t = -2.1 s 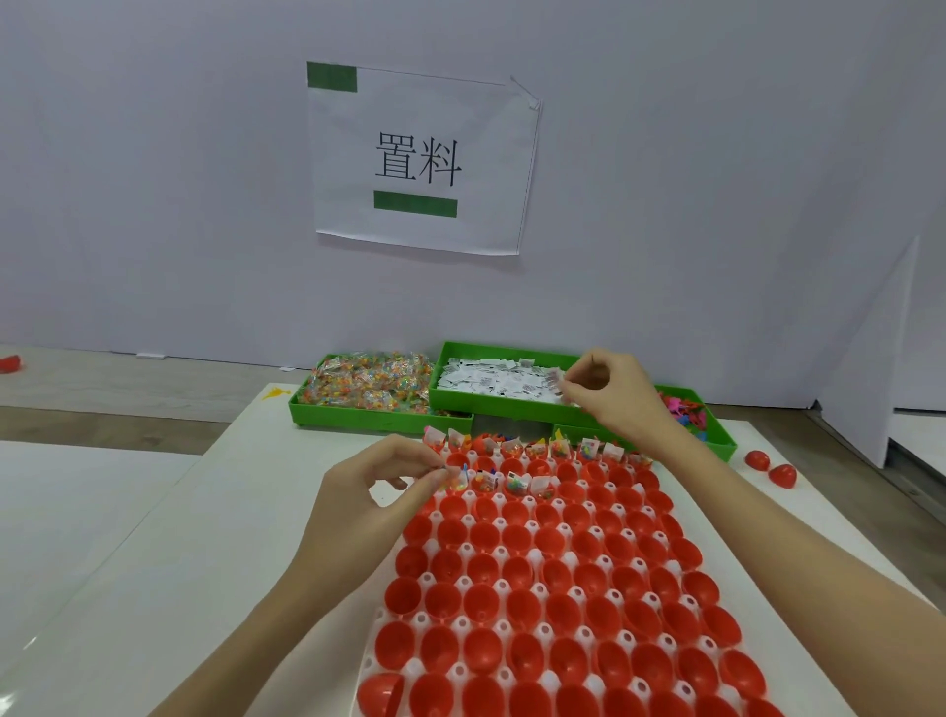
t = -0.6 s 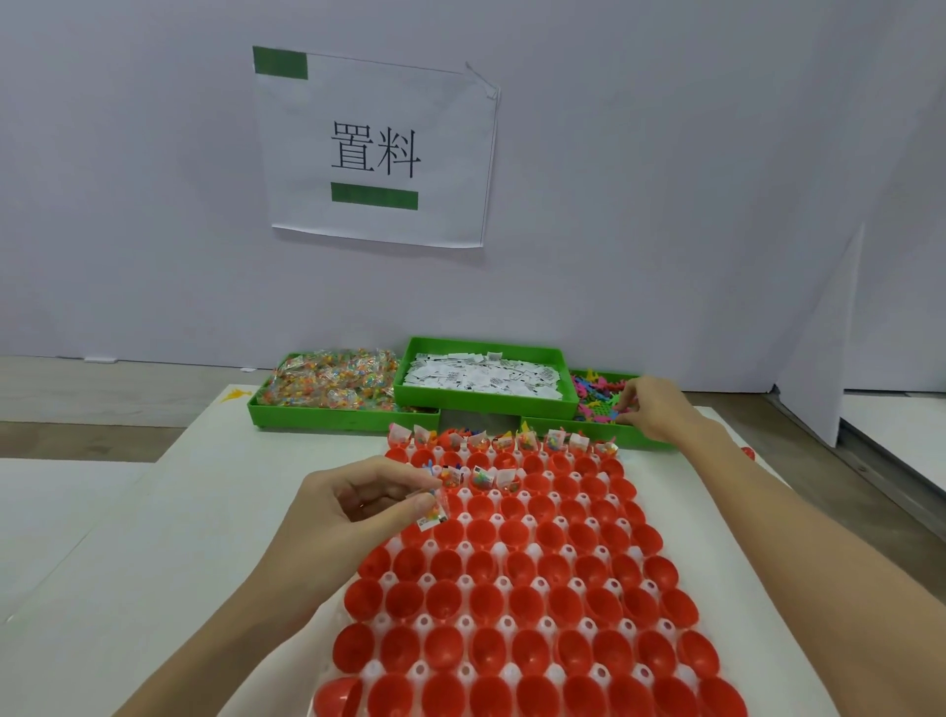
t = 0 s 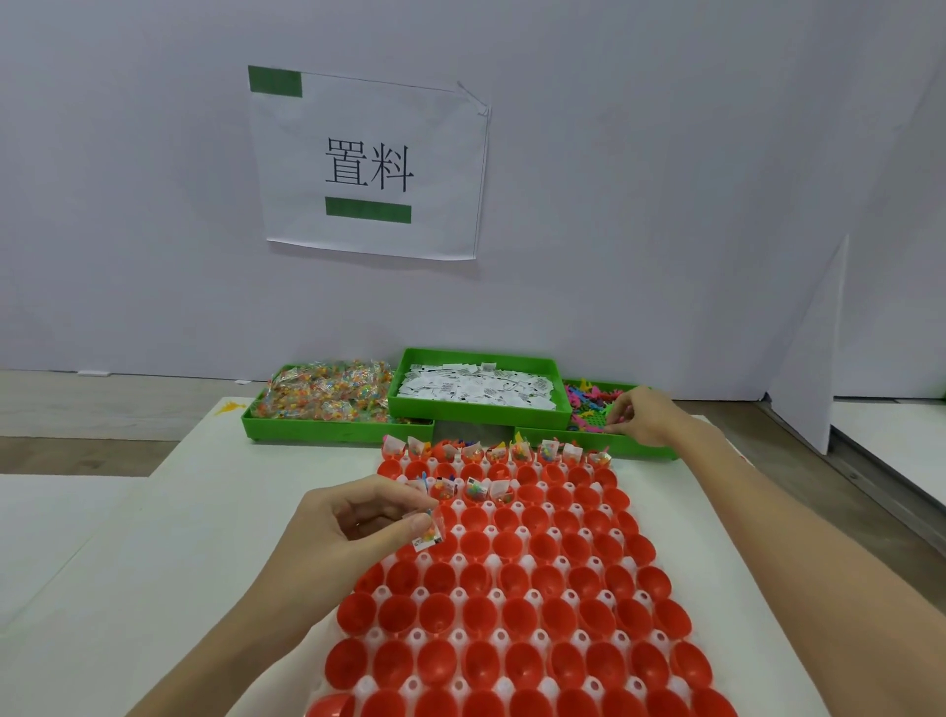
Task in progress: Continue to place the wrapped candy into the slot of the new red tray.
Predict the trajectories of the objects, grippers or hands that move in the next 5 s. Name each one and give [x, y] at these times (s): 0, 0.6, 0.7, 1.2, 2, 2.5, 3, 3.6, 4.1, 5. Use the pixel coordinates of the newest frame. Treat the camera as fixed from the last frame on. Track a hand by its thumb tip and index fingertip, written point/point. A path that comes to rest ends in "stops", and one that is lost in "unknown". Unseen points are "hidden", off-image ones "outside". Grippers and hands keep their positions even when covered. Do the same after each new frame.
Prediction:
wrapped candy: [427, 531] [419, 522] [417, 521] [421, 524] [461, 552] [497, 588] [540, 476] hidden hidden hidden
folded white paper slip: [427, 541] [419, 533] [417, 530] [421, 533] [451, 549] [491, 574] [541, 465] [519, 489] [525, 491] [518, 487]
small pink plastic toy: hidden [621, 410] [634, 402] [621, 407] [481, 569] [502, 559] hidden hidden hidden hidden
left hand: [427, 522]/[432, 505] [421, 511]/[424, 494] [418, 510]/[422, 491] [423, 513]/[427, 497] [469, 563]/[467, 538] [504, 585]/[490, 559] [541, 531]/[545, 522] [543, 546]/[544, 525] stops
right hand: [604, 430]/[611, 429] [621, 414]/[624, 418] [625, 409]/[630, 400] [616, 403]/[624, 404] [476, 534]/[461, 533] [502, 580]/[489, 557] [548, 471]/[541, 456] [531, 493]/[521, 484] [533, 487]/[525, 486] [525, 482]/[526, 490]

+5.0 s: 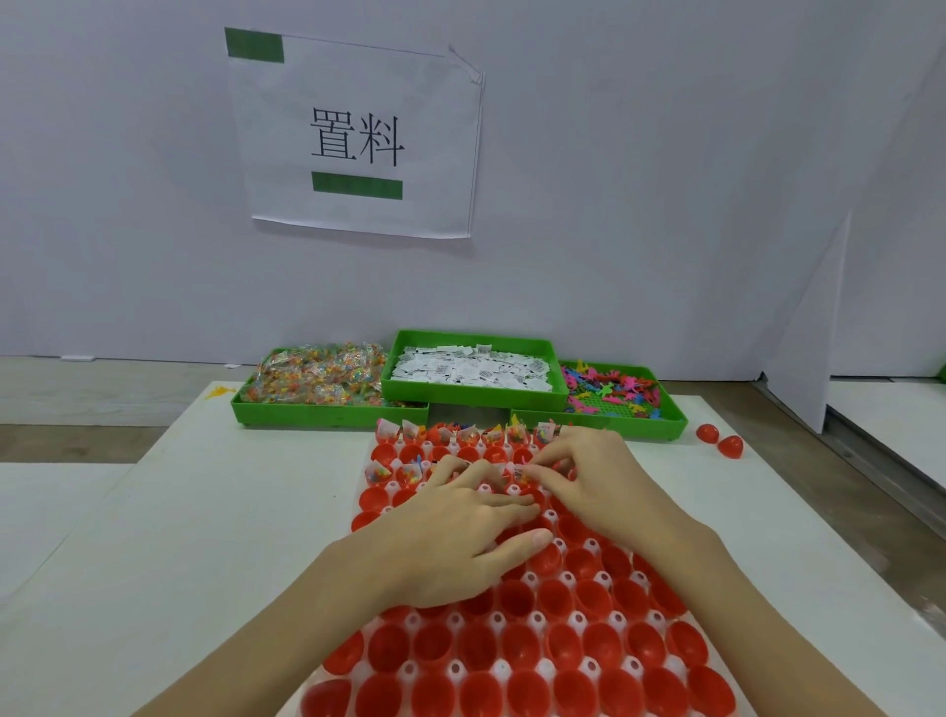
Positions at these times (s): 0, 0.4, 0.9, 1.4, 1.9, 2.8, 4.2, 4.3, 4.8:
wrapped candy: hidden hidden hidden [333, 394] [387, 415] [321, 418] [406, 468] [412, 468] [455, 510]
folded white paper slip: hidden hidden hidden hidden hidden hidden [528, 379] [534, 400] [476, 494]
left hand: [544, 527]/[542, 503] [500, 449]/[501, 461] [322, 404]/[325, 412] [337, 412]/[333, 405] [385, 424]/[386, 419] [317, 417]/[320, 427] [403, 473]/[404, 450] [406, 473]/[412, 449] [449, 512]/[447, 495]
right hand: [522, 465]/[522, 473] [597, 428]/[575, 437] [571, 437]/[556, 456] [576, 433]/[561, 453] [578, 432]/[563, 451] [518, 374]/[496, 367] [529, 370]/[527, 370] [540, 386]/[536, 383] [488, 491]/[485, 474]

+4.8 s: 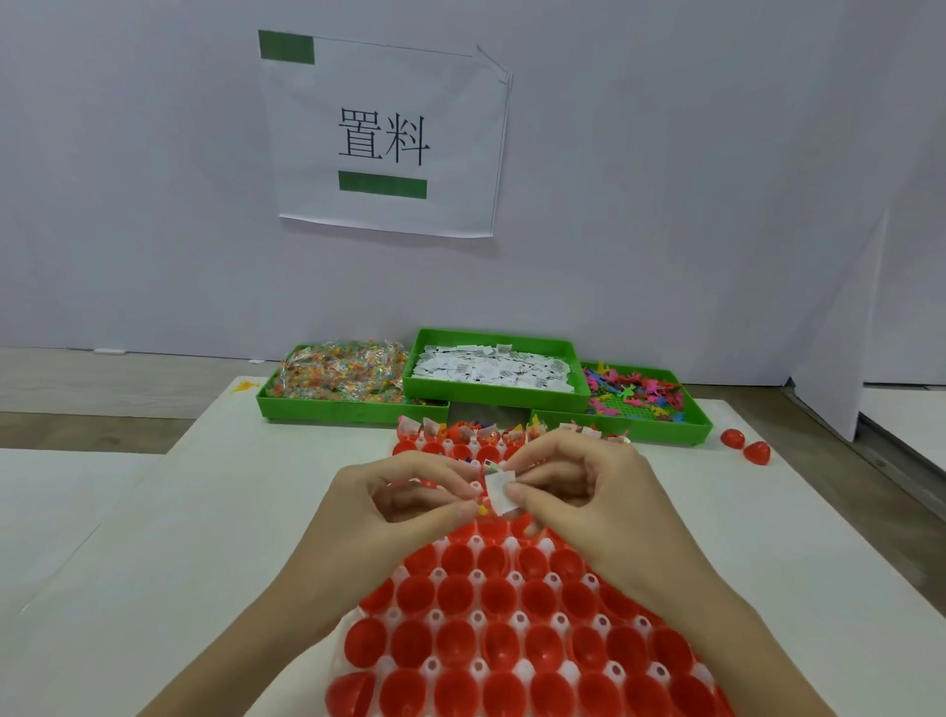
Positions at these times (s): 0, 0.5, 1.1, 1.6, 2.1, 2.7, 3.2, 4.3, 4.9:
wrapped candy: [480, 507] [480, 512] [451, 495] [444, 495] [451, 491] [493, 518] [517, 524] [575, 479] hidden
folded white paper slip: [501, 492] [484, 505] [451, 489] [445, 489] [448, 485] [491, 514] [520, 511] [573, 473] [575, 476]
small pink plastic toy: hidden hidden hidden [611, 410] [618, 388] [500, 497] hidden hidden [582, 461]
left hand: [475, 509]/[472, 492] [480, 506]/[481, 473] [450, 487]/[457, 476] [444, 486]/[450, 475] [449, 485]/[451, 473] [491, 519]/[482, 491] [502, 521]/[510, 498] [598, 562]/[598, 505] [596, 567]/[598, 505]
right hand: [513, 489]/[511, 472] [511, 495]/[484, 494] [653, 403]/[637, 405] [607, 415]/[613, 417] [617, 395]/[616, 388] [497, 515]/[495, 502] [516, 519]/[511, 516] [573, 475]/[576, 470] [575, 471]/[580, 466]

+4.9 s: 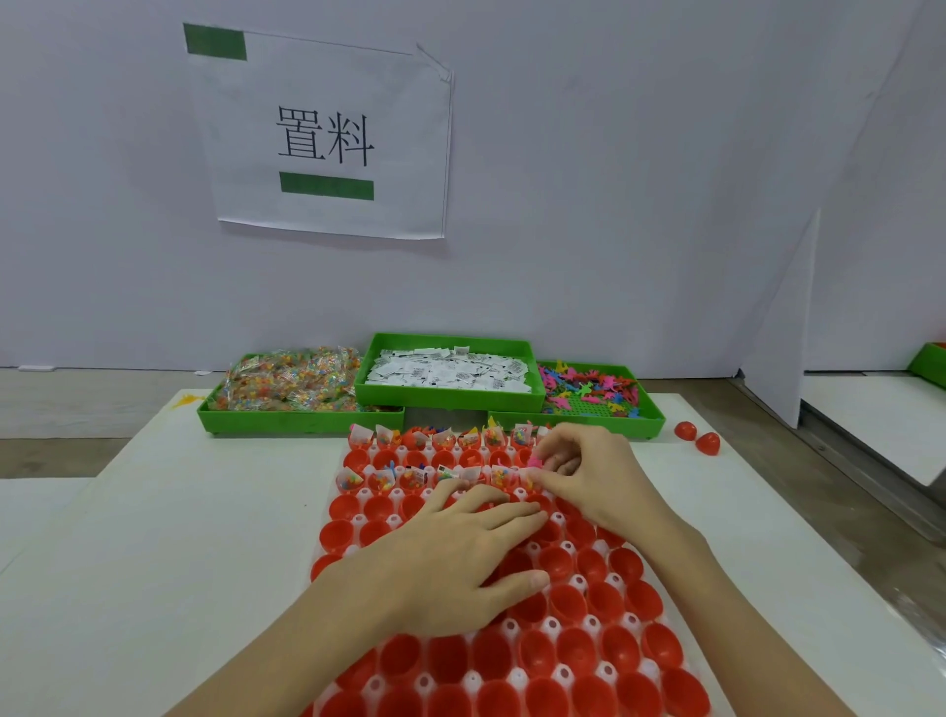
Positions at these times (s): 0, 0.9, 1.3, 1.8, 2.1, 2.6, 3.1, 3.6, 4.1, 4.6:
wrapped candy: hidden hidden hidden hidden [292, 392] [351, 330] [302, 379] [307, 378] [312, 377] [377, 476]
left hand: [545, 569]/[550, 505] [550, 570]/[550, 501] [449, 433]/[461, 435] [256, 425]/[284, 412] [263, 403]/[283, 395] [345, 341]/[342, 329] [302, 384]/[293, 384] [286, 406]/[263, 404] [316, 376]/[308, 376] [376, 474]/[369, 470]
right hand: [529, 472]/[533, 467] [536, 475]/[539, 455] [570, 428]/[558, 434] [550, 434]/[540, 445] [546, 439]/[533, 449] [549, 439]/[538, 451] [549, 438]/[538, 450] [555, 437]/[544, 449] [551, 441]/[540, 454] [559, 438]/[540, 440]

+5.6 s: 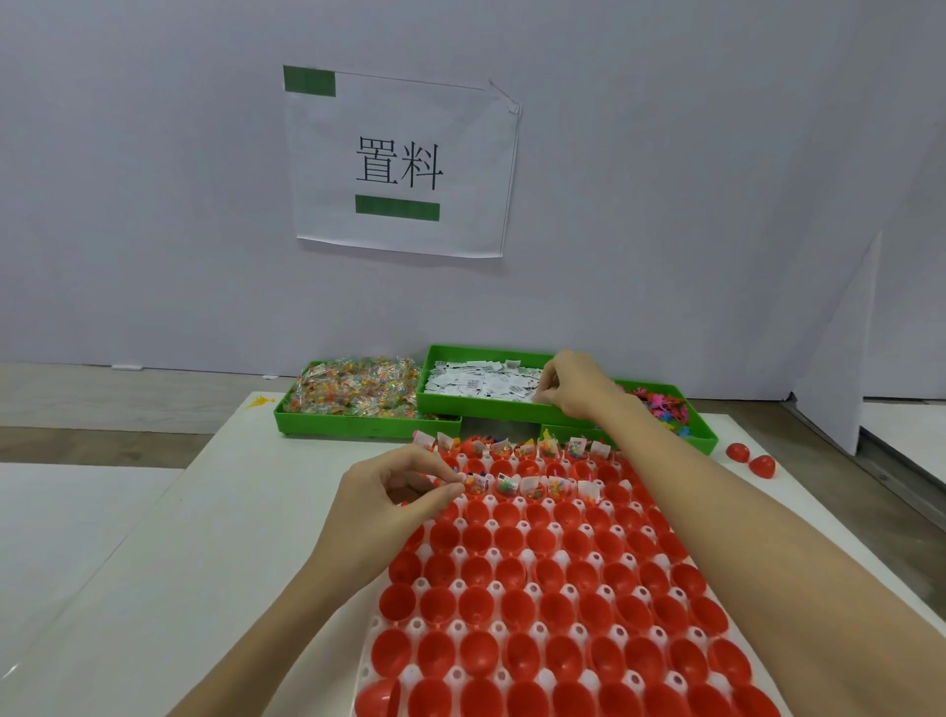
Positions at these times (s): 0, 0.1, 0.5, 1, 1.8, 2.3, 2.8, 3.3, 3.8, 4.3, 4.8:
wrapped candy: [466, 482] [464, 481] [461, 480] [529, 512] [509, 501] [499, 505] [497, 503] [498, 503] [531, 513] [552, 538] [563, 553]
folded white paper slip: hidden [538, 389] [550, 390] [532, 495] [507, 490] [498, 492] [496, 491] [497, 493] [527, 503] [551, 526] [575, 536]
small blue plastic toy: hidden hidden hidden hidden hidden hidden hidden [671, 408] [581, 477] [551, 516] [571, 527]
left hand: [460, 489]/[458, 480] [460, 487]/[457, 478] [456, 472]/[454, 466] [520, 513]/[512, 491] [503, 490]/[504, 475] [494, 492]/[503, 475] [494, 491]/[501, 480] [496, 491]/[503, 479] [527, 514]/[526, 493] [547, 532]/[537, 507] [552, 544]/[566, 521]
right hand: [536, 397]/[542, 398] [538, 386]/[544, 386] [551, 385]/[549, 379] [535, 496]/[536, 492] [613, 440]/[594, 439] [689, 426]/[702, 433] [690, 428]/[697, 432] [679, 415]/[675, 400] [587, 484]/[582, 456] [560, 524]/[556, 517] [561, 554]/[558, 526]

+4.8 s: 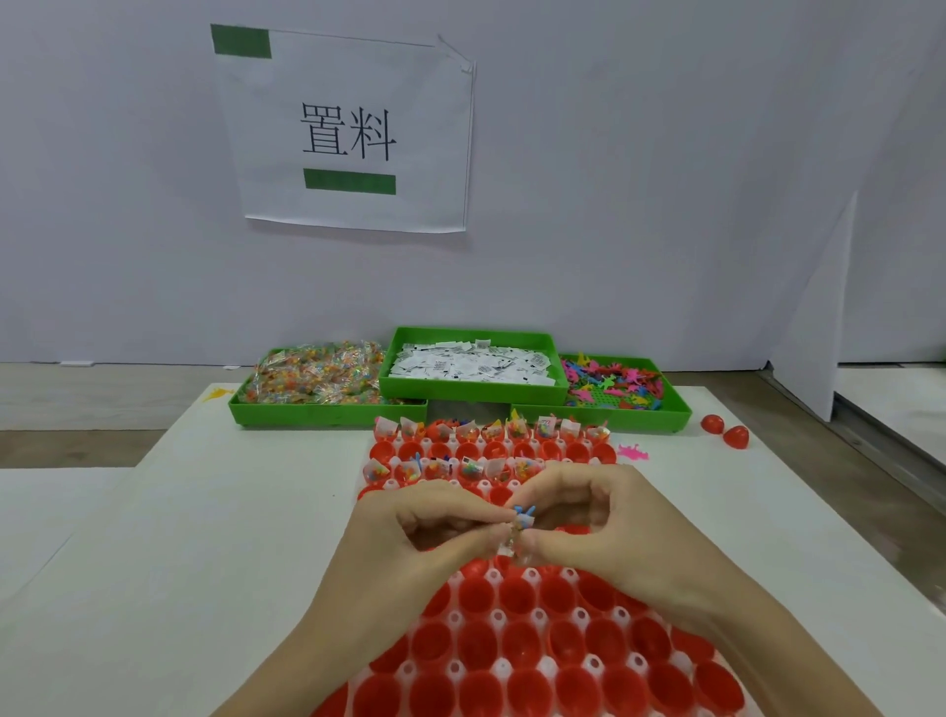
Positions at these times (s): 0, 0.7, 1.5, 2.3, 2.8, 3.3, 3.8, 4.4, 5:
wrapped candy: [511, 540] [580, 470] [580, 472] [585, 472] [589, 473] [589, 473] hidden hidden hidden
folded white paper slip: [523, 522] [583, 461] [580, 466] [580, 468] [587, 466] stops
small blue plastic toy: [523, 512] [586, 456] [585, 462] hidden hidden hidden hidden hidden hidden
wrapped candy: hidden hidden hidden hidden hidden hidden hidden [336, 394] [418, 459]
left hand: [503, 530]/[517, 506] [506, 565]/[530, 531] [506, 567]/[527, 534] [507, 566]/[527, 537] [513, 569]/[532, 527] [353, 404]/[358, 391] [352, 399]/[353, 406] [344, 410]/[343, 406] [419, 475]/[416, 443]
right hand: [514, 539]/[510, 511] [591, 471]/[578, 454] [577, 467]/[570, 462] [585, 463]/[572, 456] [604, 429]/[593, 431] [596, 430]/[588, 442] [592, 434]/[582, 444] stops

